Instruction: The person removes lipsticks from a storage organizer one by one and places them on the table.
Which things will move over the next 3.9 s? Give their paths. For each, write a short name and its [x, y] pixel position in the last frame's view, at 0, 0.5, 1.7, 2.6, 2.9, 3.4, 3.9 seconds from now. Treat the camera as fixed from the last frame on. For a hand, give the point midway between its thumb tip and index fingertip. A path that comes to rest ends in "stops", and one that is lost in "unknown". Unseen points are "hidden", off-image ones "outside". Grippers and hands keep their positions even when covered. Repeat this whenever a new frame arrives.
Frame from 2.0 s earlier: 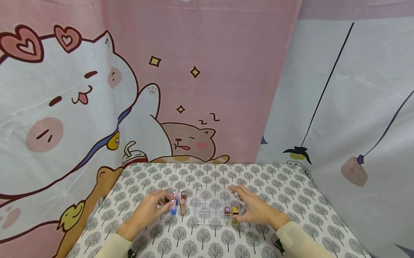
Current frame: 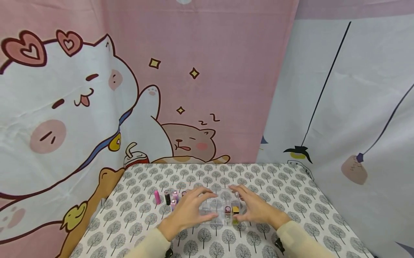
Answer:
dark red lipstick with clear case: [228, 212] [228, 212] [228, 211] [225, 205] [221, 200] [216, 197] [205, 194]
left hand: [222, 206] [231, 210] [235, 209] [232, 202] [228, 200] [223, 198] [212, 195]

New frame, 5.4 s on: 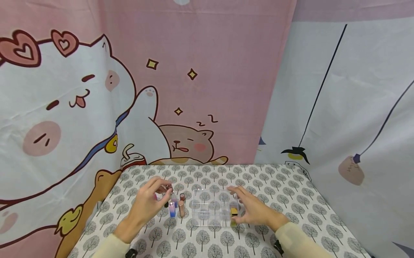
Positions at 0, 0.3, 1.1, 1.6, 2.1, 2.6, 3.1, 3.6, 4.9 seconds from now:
dark red lipstick with clear case: [168, 188] [163, 190] [160, 198] [160, 201] [161, 203] [161, 203] hidden hidden hidden
left hand: [175, 189] [170, 191] [166, 199] [167, 202] [167, 203] [167, 204] [167, 201] [172, 196] [185, 194]

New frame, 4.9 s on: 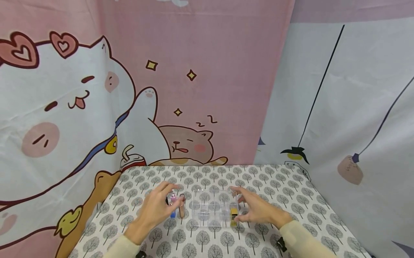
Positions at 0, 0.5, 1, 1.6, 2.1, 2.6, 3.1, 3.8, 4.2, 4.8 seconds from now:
yellow-gold lipstick with black band: [234, 216] [234, 216] [234, 216] [234, 216] [234, 216] [234, 216] [234, 215] [233, 210] [232, 209] [230, 207]
left hand: [185, 195] [197, 197] [211, 202] [228, 206] [238, 209] [241, 212] [241, 212] [241, 208] [241, 208] [236, 203]

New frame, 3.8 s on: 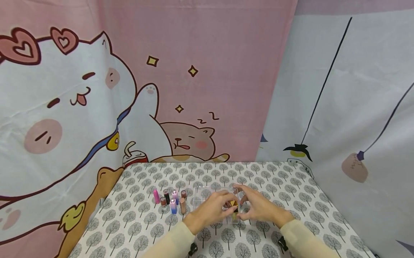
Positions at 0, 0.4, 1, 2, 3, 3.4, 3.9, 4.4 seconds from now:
yellow-gold lipstick with black band: [234, 208] [234, 207] [231, 204] [206, 192] [172, 186] [165, 186] [158, 187] [153, 191]
left hand: [243, 206] [243, 206] [237, 200] [210, 191] [173, 184] [166, 185] [159, 186] [156, 189]

